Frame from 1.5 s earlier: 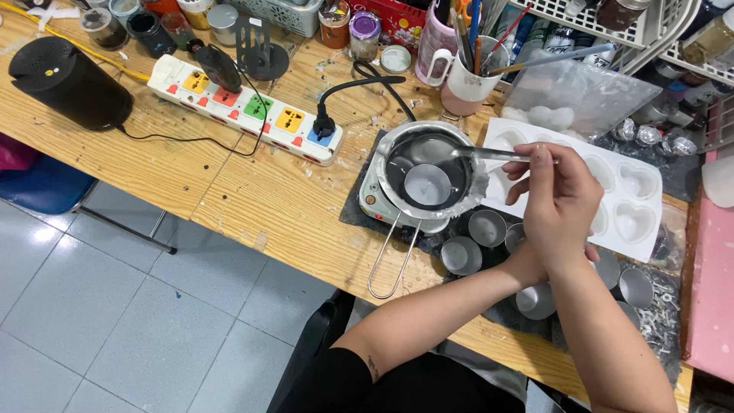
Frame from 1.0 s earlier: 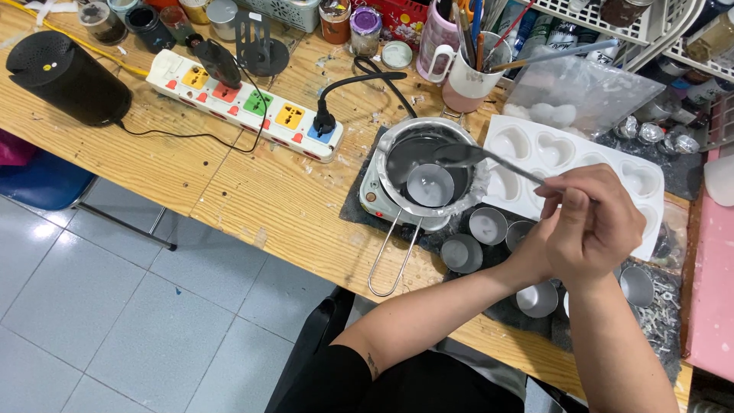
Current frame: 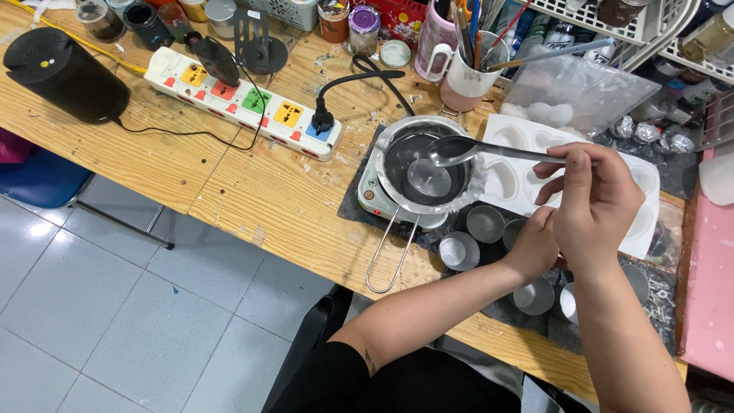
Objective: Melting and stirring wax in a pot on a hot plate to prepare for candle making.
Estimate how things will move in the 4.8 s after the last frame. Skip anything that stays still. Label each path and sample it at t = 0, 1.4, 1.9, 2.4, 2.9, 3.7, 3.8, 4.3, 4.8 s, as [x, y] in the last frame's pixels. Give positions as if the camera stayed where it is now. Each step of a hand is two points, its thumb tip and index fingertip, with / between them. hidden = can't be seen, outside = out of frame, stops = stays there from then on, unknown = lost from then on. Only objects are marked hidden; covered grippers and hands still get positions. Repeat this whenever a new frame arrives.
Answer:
metal spoon: [505, 151] [481, 160] [497, 170] stops
metal tweezers: hidden hidden [579, 191] [610, 230] [615, 271] [455, 212] [449, 206] [520, 208] outside
left hand: [561, 210]/[571, 221] [579, 236]/[575, 223] [573, 205]/[579, 209] [592, 243]/[592, 252] [504, 298]/[522, 290] [386, 249]/[430, 281] [391, 251]/[435, 282] [403, 256]/[445, 285] [406, 260]/[445, 283]
right hand: [577, 152]/[563, 151] [516, 168]/[509, 155] [595, 192]/[604, 175] [603, 257]/[587, 243] [619, 271]/[609, 262] [438, 191]/[452, 183] [432, 190]/[446, 179] [501, 181]/[518, 174] outside

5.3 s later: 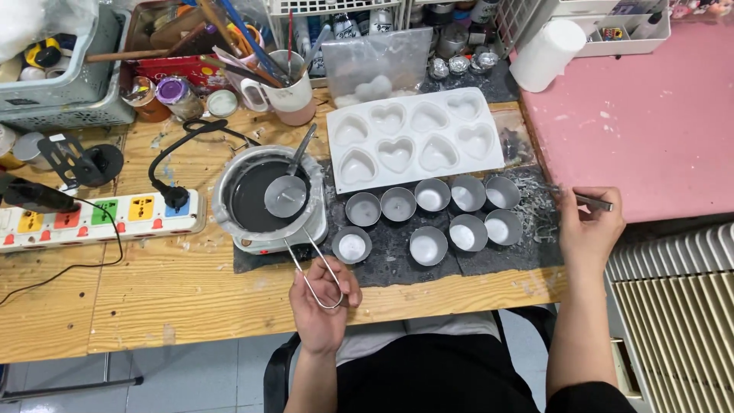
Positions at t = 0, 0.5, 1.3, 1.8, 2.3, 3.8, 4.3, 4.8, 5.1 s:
metal spoon: [298, 155] [298, 155] [298, 155] [283, 174] [288, 168] [266, 189] [263, 183] [289, 194] [296, 197]
steel melting pot with wire handle: [266, 195] [265, 195] [271, 197] [278, 195] [285, 192] stops
metal tweezers: [583, 200] [598, 200] [548, 182] stops
small aluminium tealight cup: [286, 196] [286, 196] [286, 196] [286, 196] [295, 202] [275, 199] [243, 198] [257, 192] [264, 187]
left hand: [294, 271]/[336, 271] [293, 271]/[333, 272] [294, 277]/[326, 271] [304, 283]/[323, 274] [307, 288]/[321, 274] [308, 287]/[321, 269] stops
right hand: [569, 188]/[581, 195] [580, 200]/[593, 199] [462, 155]/[463, 136] [309, 148]/[304, 151] [314, 130]/[313, 140] [311, 185]/[305, 182] [327, 165]/[325, 168] [328, 169]/[325, 176] [334, 160]/[330, 171]

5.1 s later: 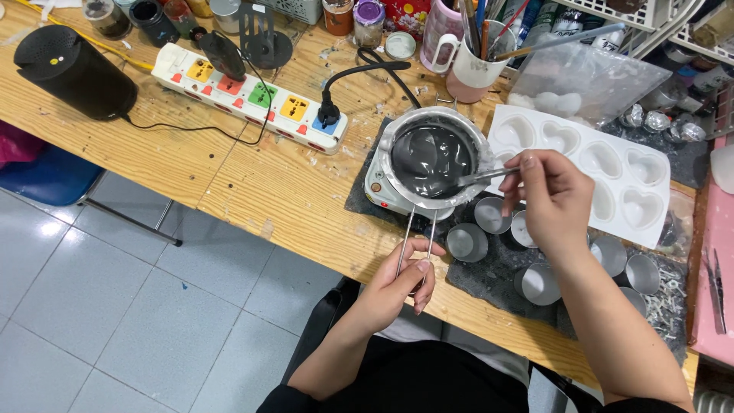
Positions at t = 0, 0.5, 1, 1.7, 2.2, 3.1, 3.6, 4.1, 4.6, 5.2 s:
metal spoon: [475, 178] [475, 174] [476, 176] [483, 159] [465, 150] [451, 127] [433, 138] [374, 152] [400, 191] [464, 136]
small aluminium tealight cup: [425, 147] [438, 147] [438, 145] [431, 156] [433, 174] [430, 167] [433, 167] [439, 171] [440, 165] [440, 159]
left hand: [425, 261]/[441, 252] [423, 263]/[441, 255] [412, 260]/[432, 253] [320, 161]/[334, 156] [310, 117]/[324, 123] [293, 109]/[319, 124] [294, 110]/[321, 124] [295, 111]/[323, 124] [297, 111]/[325, 125] [295, 120]/[323, 132]
right hand: [524, 158]/[507, 166] [547, 149]/[524, 158] [497, 181]/[499, 178] [507, 155]/[499, 154] [481, 166]/[476, 156] [445, 89]/[461, 101] [411, 102]/[427, 101] [391, 154]/[391, 141] [440, 203]/[414, 197] [472, 134]/[482, 126]

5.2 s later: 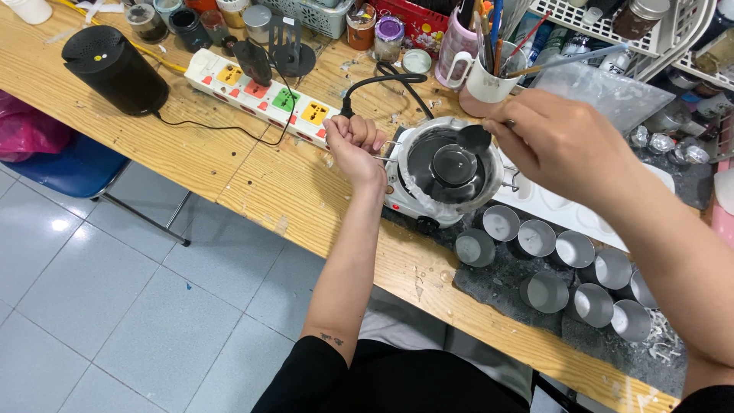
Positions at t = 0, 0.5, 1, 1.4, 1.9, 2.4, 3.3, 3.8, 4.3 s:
metal spoon: [482, 134] [464, 148] [501, 121] [485, 122] [468, 124] [453, 125] [410, 141] [464, 122] [449, 116]
small aluminium tealight cup: [454, 164] [461, 162] [447, 178] [445, 173] [446, 171] [453, 172] [459, 169] [458, 155] [449, 155]
left hand: [321, 120]/[347, 133] [317, 125]/[343, 138] [318, 126]/[344, 139] [319, 134]/[344, 149] stops
right hand: [489, 134]/[499, 127] [471, 139]/[480, 135] [508, 107]/[515, 107] [485, 110]/[503, 127] [467, 80]/[489, 93] [451, 82]/[471, 87] [418, 145]/[422, 137] [469, 121]/[468, 112] [455, 112]/[463, 104]

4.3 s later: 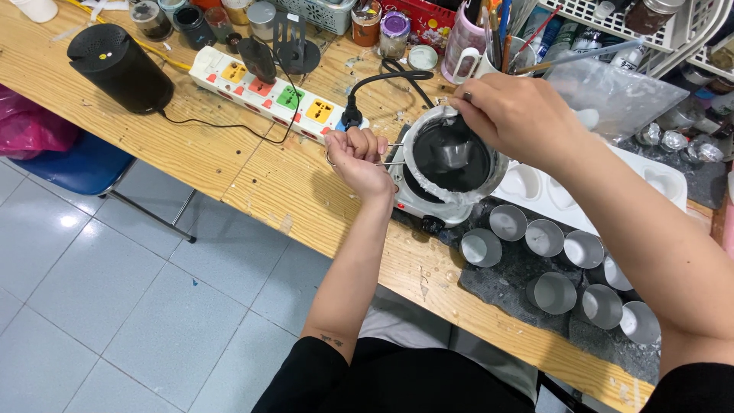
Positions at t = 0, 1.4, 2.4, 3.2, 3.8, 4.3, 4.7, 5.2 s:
metal spoon: [452, 115] [500, 115] [493, 155] [459, 172] [461, 167] [511, 152] [517, 127] [480, 143]
left hand: [324, 134]/[348, 149] [324, 139]/[348, 152] [322, 148]/[350, 160] [323, 151]/[350, 165] [344, 174]/[353, 184] [401, 234]/[401, 236] [414, 241]/[439, 223] [407, 209]/[428, 235]
right hand: [458, 111]/[466, 103] [522, 119]/[522, 111] [520, 157]/[521, 152] [473, 165]/[476, 167] [473, 154]/[481, 155] [548, 142]/[541, 146] [540, 131]/[546, 125] [492, 157]/[503, 149]

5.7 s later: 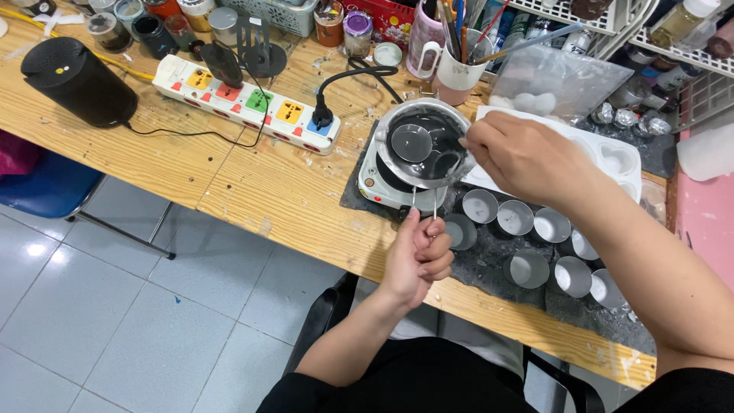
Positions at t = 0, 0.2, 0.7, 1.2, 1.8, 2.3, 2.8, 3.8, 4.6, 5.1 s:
metal spoon: [456, 147] [444, 155] [436, 163] [461, 121] [473, 149] [453, 125] [421, 117] [423, 119] [412, 159] [454, 119]
small aluminium tealight cup: [411, 143] [410, 141] [420, 140] [428, 147] [428, 158] [418, 153] [422, 159] [428, 164] [446, 172] [437, 152]
left hand: [412, 208]/[428, 236] [419, 210]/[439, 236] [434, 209]/[462, 239] [432, 212]/[453, 240] [421, 214]/[445, 242] [420, 215]/[447, 242] [419, 213]/[438, 243] [418, 211]/[435, 245] [420, 214]/[442, 248] [424, 202]/[429, 224]
right hand: [468, 153]/[474, 143] [458, 162]/[471, 159] [435, 157]/[450, 163] [477, 120]/[486, 120] [500, 142]/[495, 147] [458, 112]/[472, 115] [421, 92]/[429, 88] [420, 87]/[436, 89] [430, 163]/[428, 155] [501, 133]/[476, 128]

